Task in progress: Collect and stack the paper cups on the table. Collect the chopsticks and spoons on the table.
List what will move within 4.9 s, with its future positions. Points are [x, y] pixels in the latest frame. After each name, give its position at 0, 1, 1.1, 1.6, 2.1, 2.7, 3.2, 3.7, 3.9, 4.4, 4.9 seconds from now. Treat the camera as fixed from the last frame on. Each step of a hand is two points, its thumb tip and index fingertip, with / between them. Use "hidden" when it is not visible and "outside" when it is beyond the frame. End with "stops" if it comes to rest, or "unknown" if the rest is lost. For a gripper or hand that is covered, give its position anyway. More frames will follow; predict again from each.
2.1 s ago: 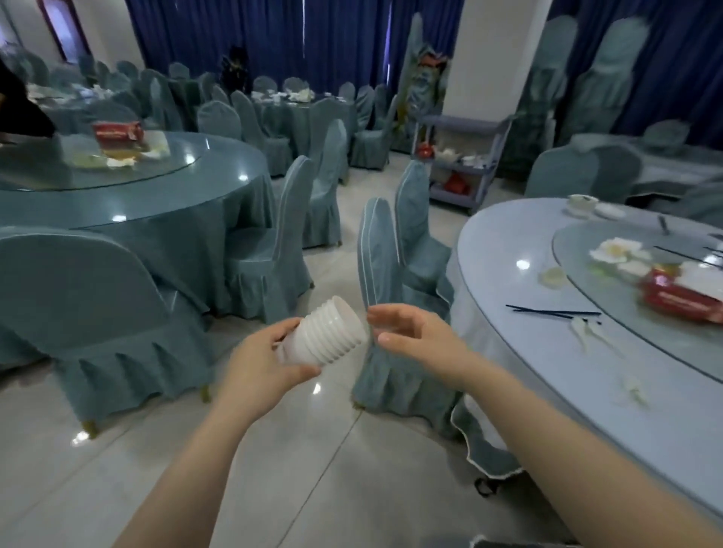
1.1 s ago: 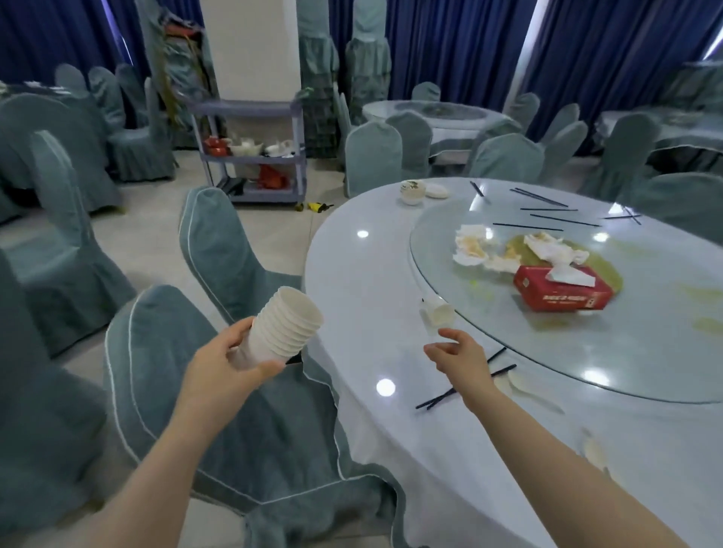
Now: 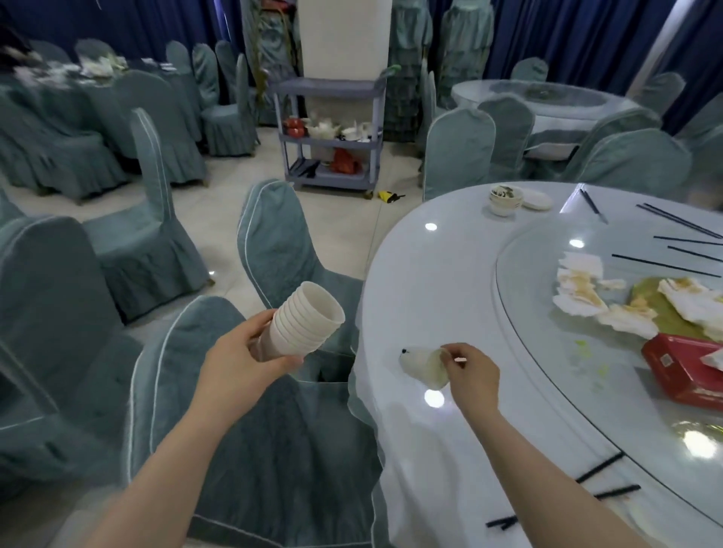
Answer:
stack of white cups: [302, 322] [14, 287] [35, 261] [184, 183] [229, 149] [305, 133] [384, 152] [421, 179] [445, 190] [492, 204] [491, 207]
single white cup: [426, 366] [36, 273] [56, 246] hidden hidden hidden hidden hidden hidden hidden hidden
left hand: [299, 365]/[289, 315] outside [1, 290]/[12, 243] [165, 198]/[174, 170] [212, 154]/[213, 142] [275, 114]/[280, 106] [357, 112]/[364, 105] [410, 126]/[416, 119] [431, 133]/[437, 127] [491, 147]/[498, 142] [546, 152]/[556, 149]
right hand: [446, 355]/[439, 352] [9, 271]/[33, 238] [30, 253]/[51, 220] [177, 185]/[204, 163] [222, 146]/[238, 144] [299, 127]/[309, 124] [377, 144]/[389, 140] [414, 163]/[423, 168] [439, 175]/[448, 178] [485, 188]/[498, 192] [530, 169]/[539, 176]

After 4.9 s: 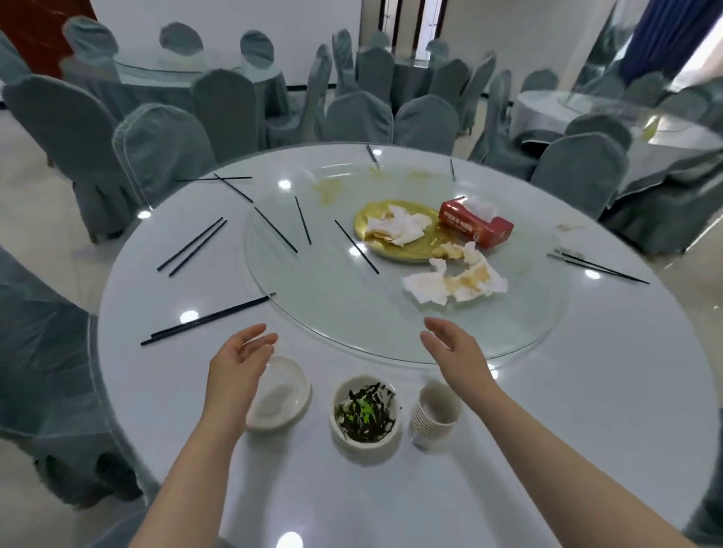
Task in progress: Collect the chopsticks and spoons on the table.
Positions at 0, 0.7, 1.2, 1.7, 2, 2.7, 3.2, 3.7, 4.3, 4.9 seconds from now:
round glass turntable: [401, 254] [408, 261] [402, 263] [403, 259] [405, 261] [419, 255] stops
bunch of black chopsticks: [208, 320] [209, 318] [220, 328] [205, 335] [234, 323] [268, 299] [255, 285] [256, 297] [260, 300] [241, 317]
black chopstick: [357, 246] [357, 246] [357, 246] [357, 246] [357, 246] [357, 246] [399, 277] [382, 308] [383, 308] [383, 302]
black chopstick: [303, 220] [303, 220] [303, 220] [303, 220] [303, 220] [303, 220] [303, 220] [385, 319] [386, 315] [383, 310]
black chopstick: [276, 229] [276, 229] [276, 229] [276, 229] [276, 229] [276, 229] [276, 229] [384, 324] [385, 322] [384, 313]
left hand: [267, 348]/[267, 326] [228, 327]/[224, 301] [209, 326]/[213, 326] [197, 327]/[203, 329] [227, 315]/[237, 317] [273, 289]/[274, 296] [262, 274]/[266, 282] [259, 287]/[267, 293] [275, 294]/[276, 302] [258, 302]/[268, 303]
right hand: [422, 332]/[422, 319] [332, 313]/[340, 293] [351, 321]/[352, 308] [380, 330]/[380, 318] [407, 335]/[416, 322] [392, 297]/[393, 286] [399, 274]/[394, 275] [382, 312]/[381, 310] [395, 314]/[396, 311] [375, 305]/[379, 314]

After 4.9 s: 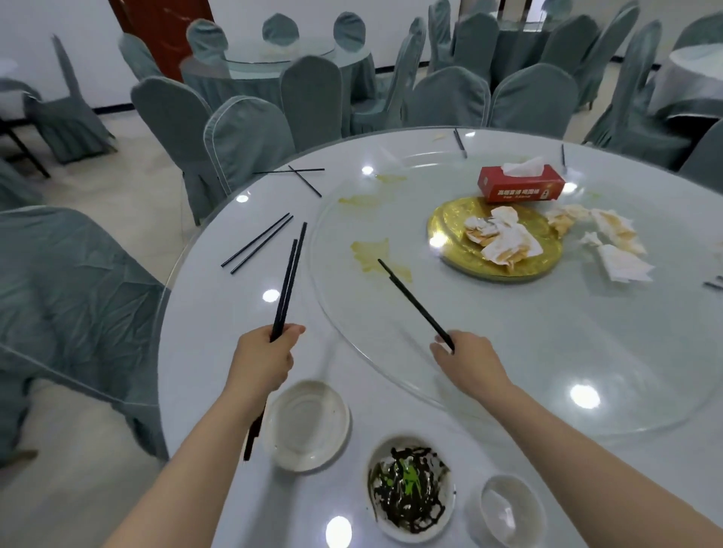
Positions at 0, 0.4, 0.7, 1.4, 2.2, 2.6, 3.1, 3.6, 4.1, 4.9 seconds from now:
bunch of black chopsticks: [276, 339] [104, 443] outside hidden hidden hidden outside outside outside [38, 125]
black chopstick: [446, 338] [285, 329] outside hidden hidden hidden hidden hidden hidden hidden
black chopstick: [448, 341] [297, 341] outside outside hidden hidden hidden hidden hidden hidden
black chopstick: [450, 343] [288, 359] outside outside hidden hidden hidden hidden hidden hidden
left hand: [291, 328]/[302, 330] [102, 399]/[166, 420] outside unknown
right hand: [436, 341]/[440, 353] [254, 325]/[249, 374] outside unknown

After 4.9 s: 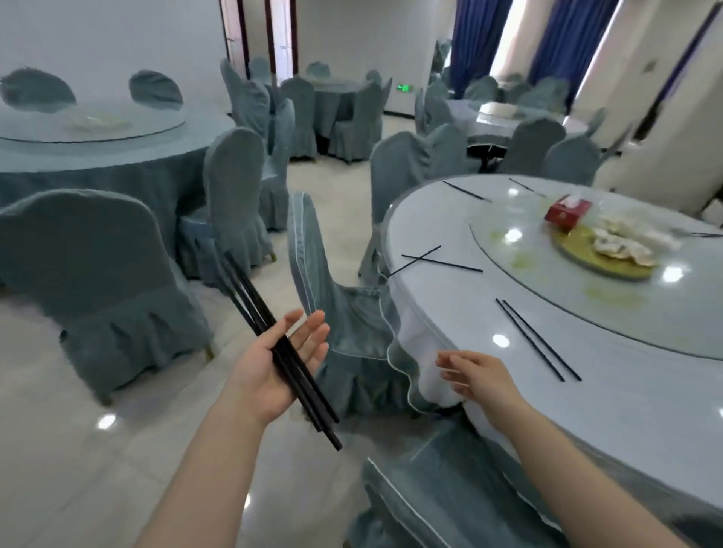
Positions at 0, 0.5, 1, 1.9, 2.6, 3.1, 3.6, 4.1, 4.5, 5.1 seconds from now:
bunch of black chopsticks: [279, 348] [310, 264] [355, 236] [403, 228] [353, 211] [350, 212] [361, 216] [367, 218] [347, 198] [216, 198]
pair of black chopsticks: [538, 340] [538, 340] [538, 340] [528, 341] [448, 282] [414, 259] [442, 260] [445, 267] [413, 204] [230, 197]
black chopstick: [443, 263] [443, 263] [443, 263] [443, 263] [443, 263] [443, 263] [443, 263] [445, 265] [411, 203] hidden
black chopstick: [413, 261] [413, 261] [413, 261] [413, 261] [413, 261] [410, 262] [436, 250] [444, 259] [415, 195] hidden
left hand: [290, 319]/[303, 314] [324, 250]/[333, 246] [366, 230]/[373, 224] [411, 225]/[420, 224] [361, 207]/[369, 206] [354, 208]/[365, 205] [364, 211]/[375, 208] [369, 211]/[379, 210] [347, 187]/[357, 185] [217, 187]/[228, 183]
right hand: [452, 357]/[438, 356] [454, 355]/[451, 346] [467, 332]/[467, 322] [539, 351]/[537, 351] [456, 286]/[453, 287] [423, 256]/[421, 254] [452, 257]/[447, 260] [451, 264]/[454, 268] [412, 209]/[414, 213] [237, 201]/[246, 212]

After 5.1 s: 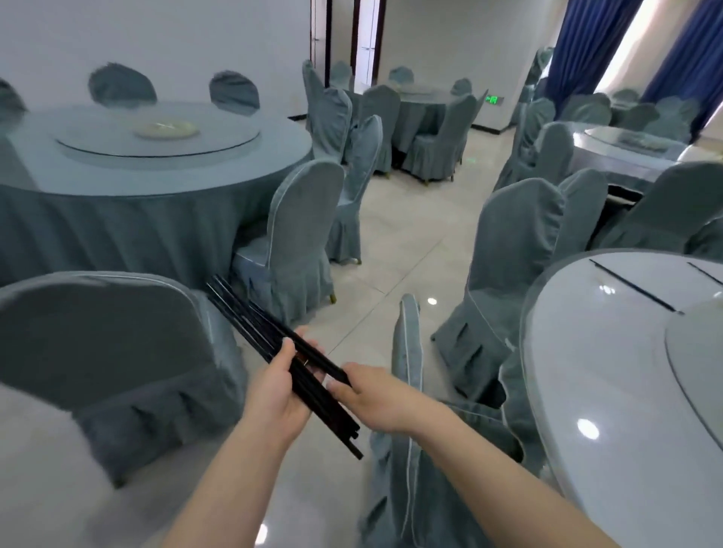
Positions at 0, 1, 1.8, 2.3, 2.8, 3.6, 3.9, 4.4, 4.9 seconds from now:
bunch of black chopsticks: [286, 362] [301, 208] [443, 174] [517, 187] [560, 201] [566, 195] [560, 186] [503, 161] [463, 149]
pair of black chopsticks: [636, 287] [636, 287] [636, 287] [636, 287] [636, 287] [623, 290] [612, 264] [533, 165] [472, 145]
white spoon: [604, 281] [604, 281] [604, 281] [604, 281] [605, 285] [634, 289] [617, 264] [539, 163] hidden
left hand: [291, 336]/[311, 330] [306, 189]/[312, 197] [452, 163]/[450, 166] [527, 176]/[524, 182] [567, 192]/[568, 195] [573, 184]/[573, 187] [566, 176]/[568, 178] [510, 153]/[515, 153] [469, 143]/[474, 142]
right hand: [324, 379]/[337, 392] [359, 227]/[342, 225] [491, 196]/[478, 195] [570, 224]/[557, 222] [611, 287]/[613, 290] [630, 292]/[634, 293] [611, 263]/[612, 268] [530, 164]/[529, 168] [472, 143]/[473, 145]

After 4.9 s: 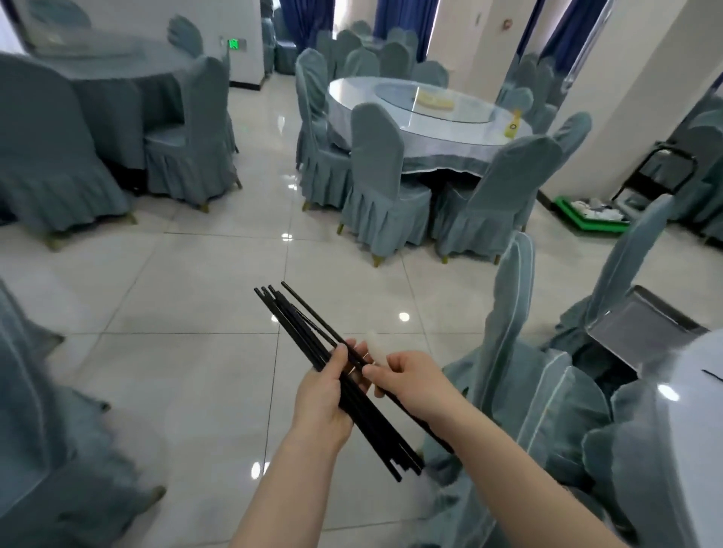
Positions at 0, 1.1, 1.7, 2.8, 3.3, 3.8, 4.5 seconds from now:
bunch of black chopsticks: [338, 381] [362, 176] [451, 162] [629, 188] [687, 220] [719, 244] [719, 240]
pair of black chopsticks: [364, 367] [373, 172] hidden hidden hidden hidden hidden
white spoon: hidden [404, 180] [486, 172] [642, 250] [711, 325] outside outside
black chopstick: [713, 375] [713, 375] [713, 375] [713, 375] [713, 375] outside outside
left hand: [345, 347]/[359, 345] [366, 165]/[372, 164] [458, 156]/[460, 155] [645, 185]/[638, 185] [705, 220]/[700, 219] outside outside
right hand: [363, 367]/[377, 390] [398, 185]/[398, 184] [480, 170]/[475, 178] [625, 252]/[627, 246] [699, 323]/[686, 322] outside/[716, 367] outside/[720, 246]

